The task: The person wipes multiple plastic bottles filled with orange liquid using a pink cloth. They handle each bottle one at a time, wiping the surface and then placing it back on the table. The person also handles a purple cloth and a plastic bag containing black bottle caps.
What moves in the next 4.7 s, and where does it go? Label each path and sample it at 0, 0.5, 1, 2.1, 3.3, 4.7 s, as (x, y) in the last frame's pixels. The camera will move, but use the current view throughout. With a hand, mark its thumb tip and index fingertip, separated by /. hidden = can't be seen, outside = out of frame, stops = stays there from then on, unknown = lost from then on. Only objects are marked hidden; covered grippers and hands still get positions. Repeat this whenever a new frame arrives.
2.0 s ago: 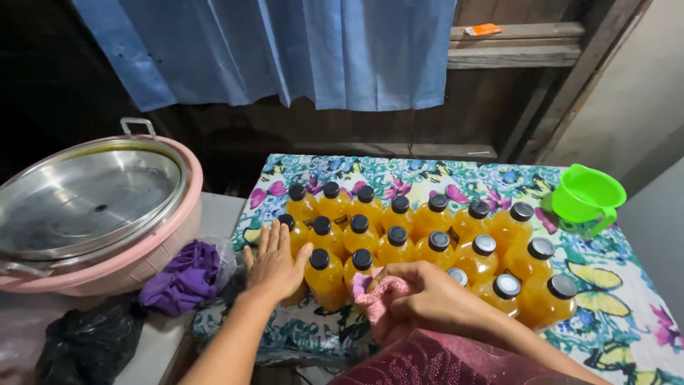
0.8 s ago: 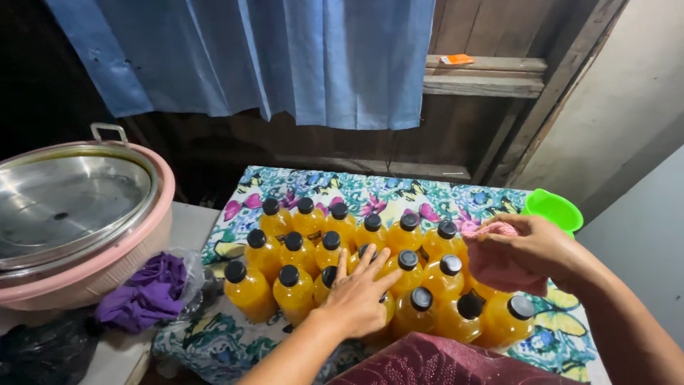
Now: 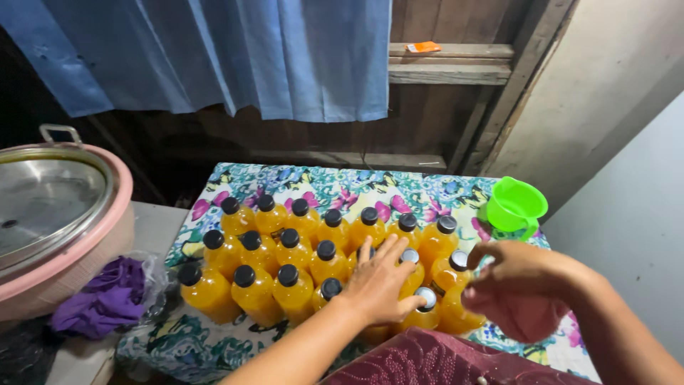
pink cloth: (520, 312) (491, 334) (485, 344) (451, 275) (258, 232) (136, 248)
purple cloth: (104, 299) (104, 299) (104, 299) (104, 299) (104, 299) outside
clear plastic bag of black bottle caps: (150, 287) (150, 287) (150, 287) (150, 287) (133, 273) hidden
left hand: (422, 301)/(411, 267) (378, 304)/(383, 291) (388, 314)/(394, 290) (462, 277)/(449, 250) (154, 278)/(148, 272) (101, 160)/(109, 153)
right hand: (474, 294)/(469, 269) (458, 323)/(462, 286) (461, 310)/(463, 288) (458, 231)/(440, 237) (269, 215)/(263, 209) (113, 197)/(116, 168)

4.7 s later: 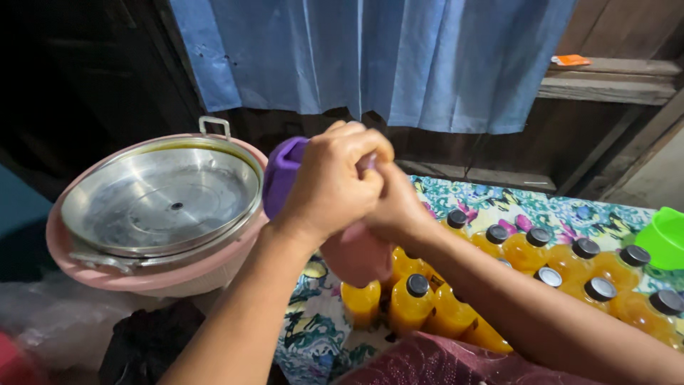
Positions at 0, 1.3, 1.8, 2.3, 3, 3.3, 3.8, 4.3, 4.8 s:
pink cloth: (358, 253) outside outside outside outside outside outside outside outside
purple cloth: (283, 174) outside outside outside outside outside outside stops
clear plastic bag of black bottle caps: hidden outside outside outside outside outside outside outside (672, 292)
left hand: (370, 165)/(383, 158) outside outside outside outside outside outside/(676, 241) (601, 262)/(589, 251) (548, 216)/(538, 243)
right hand: (337, 200)/(341, 170) outside outside outside outside outside outside outside outside

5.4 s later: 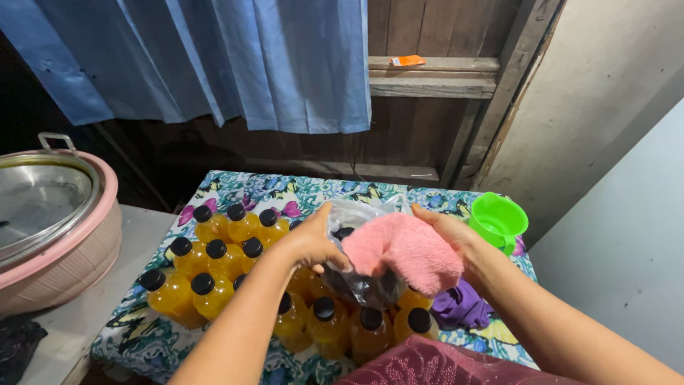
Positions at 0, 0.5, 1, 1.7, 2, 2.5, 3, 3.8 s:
pink cloth: (406, 250) (380, 239) (449, 208) (458, 311) stops
clear plastic bag of black bottle caps: (358, 259) (371, 273) (372, 256) (389, 265) (389, 265) (365, 253) (369, 250) (367, 257)
left hand: (341, 269)/(326, 205) (361, 283)/(357, 214) (327, 246)/(327, 214) (378, 216)/(356, 166) (370, 214)/(346, 164) (335, 259)/(330, 225) (315, 235)/(319, 216) (350, 293)/(327, 221)
right hand: (411, 210)/(396, 229) (368, 225)/(369, 198) (443, 192)/(432, 202) (406, 215)/(420, 169) (386, 219)/(398, 172) (398, 237)/(390, 230) (414, 229)/(404, 222) (385, 279)/(383, 218)

